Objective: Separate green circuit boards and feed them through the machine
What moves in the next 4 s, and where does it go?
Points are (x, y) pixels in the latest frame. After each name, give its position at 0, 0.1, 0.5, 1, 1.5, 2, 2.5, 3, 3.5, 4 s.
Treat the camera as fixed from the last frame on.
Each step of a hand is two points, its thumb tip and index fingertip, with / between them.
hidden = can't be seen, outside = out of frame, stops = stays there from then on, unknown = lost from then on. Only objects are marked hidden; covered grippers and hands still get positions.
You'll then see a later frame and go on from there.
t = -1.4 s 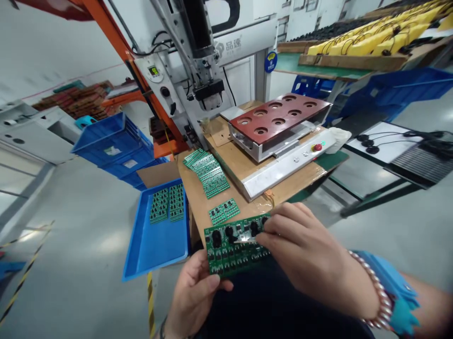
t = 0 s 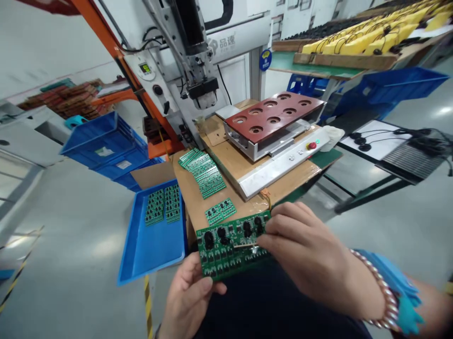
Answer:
thin wooden stick: (246, 246) (254, 235) (262, 225) (264, 226) (262, 222) (261, 228) (263, 221) (262, 229) (263, 228) (266, 230)
right hand: (272, 242)/(258, 246) (281, 235)/(265, 238) (288, 226)/(273, 229) (290, 228)/(274, 229) (288, 223)/(273, 224) (286, 228)/(271, 230) (288, 223)/(274, 225) (288, 231)/(272, 232) (288, 227)/(274, 230) (293, 231)/(278, 233)

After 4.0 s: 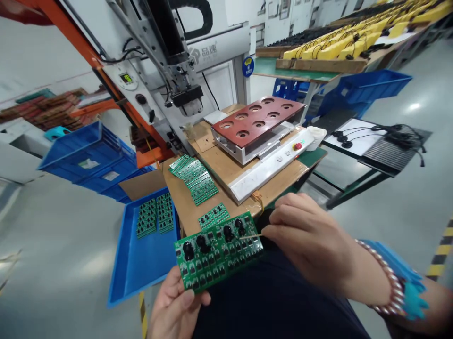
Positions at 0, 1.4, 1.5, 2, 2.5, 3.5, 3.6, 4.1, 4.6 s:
thin wooden stick: (251, 236) (257, 233) (258, 232) (260, 229) (257, 227) (255, 228) (255, 228) (258, 227) (254, 224)
left hand: (199, 284)/(193, 263) (198, 286)/(189, 264) (198, 286)/(190, 265) (196, 286)/(189, 264) (196, 286)/(190, 263) (197, 293)/(193, 270) stops
right hand: (277, 235)/(263, 239) (282, 232)/(267, 235) (282, 230)/(269, 233) (284, 228)/(270, 233) (284, 227)/(272, 233) (279, 226)/(264, 230) (279, 228)/(264, 231) (282, 225)/(266, 229) (280, 224)/(264, 229)

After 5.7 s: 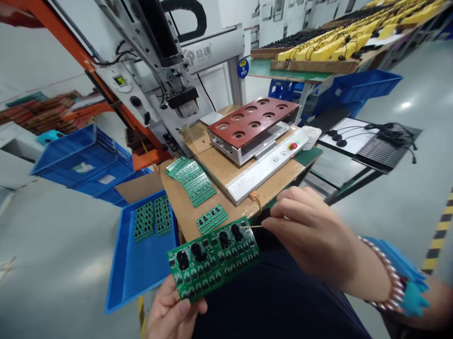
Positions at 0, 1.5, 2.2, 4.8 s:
green circuit board: (213, 259) (212, 258) (211, 257) (171, 236)
thin wooden stick: (253, 226) (249, 236) (253, 230) hidden
left hand: (192, 297)/(189, 272) (193, 294)/(186, 271) (193, 291)/(186, 271) (158, 244)/(160, 244)
right hand: (277, 225)/(261, 230) (276, 234)/(260, 239) (278, 229)/(263, 233) unknown

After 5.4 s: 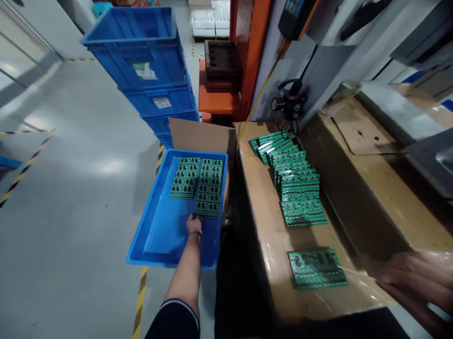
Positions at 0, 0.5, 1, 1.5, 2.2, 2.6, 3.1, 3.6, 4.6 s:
green circuit board: (317, 268) (317, 268) (317, 268) (381, 334) hidden hidden hidden hidden hidden
left hand: (195, 210)/(194, 210) (215, 227)/(213, 222) (298, 273)/(295, 268) outside unknown

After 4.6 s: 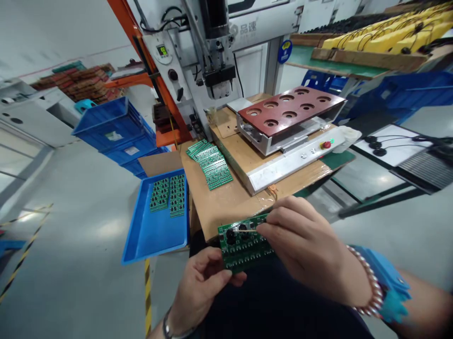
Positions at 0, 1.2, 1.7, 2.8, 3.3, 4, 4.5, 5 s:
thin wooden stick: (246, 231) (254, 229) (259, 226) (255, 229) (256, 232) (256, 233) (255, 230) (257, 234)
right hand: (269, 234)/(266, 243) (277, 233)/(265, 234) (283, 230)/(269, 231) (279, 237)/(267, 237) (279, 238)/(266, 238) (280, 239)/(269, 241) (280, 235)/(277, 244) (282, 240)/(268, 240)

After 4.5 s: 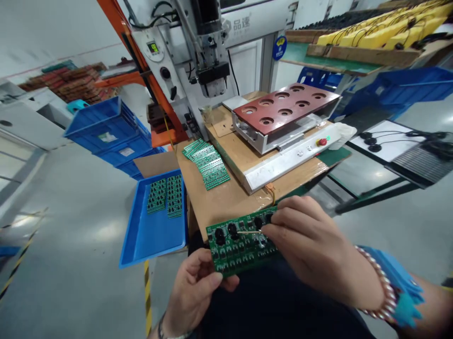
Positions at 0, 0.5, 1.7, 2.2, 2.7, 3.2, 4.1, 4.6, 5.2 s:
thin wooden stick: (250, 232) (253, 236) (252, 235) (250, 239) (252, 234) (252, 235) (277, 225) stops
right hand: (275, 236)/(272, 246) (278, 241)/(263, 242) (279, 237)/(265, 240) (275, 240)/(262, 243) (278, 237)/(266, 243) (279, 238)/(270, 245) (313, 231)/(295, 232) (310, 230)/(292, 230) (309, 231)/(293, 232)

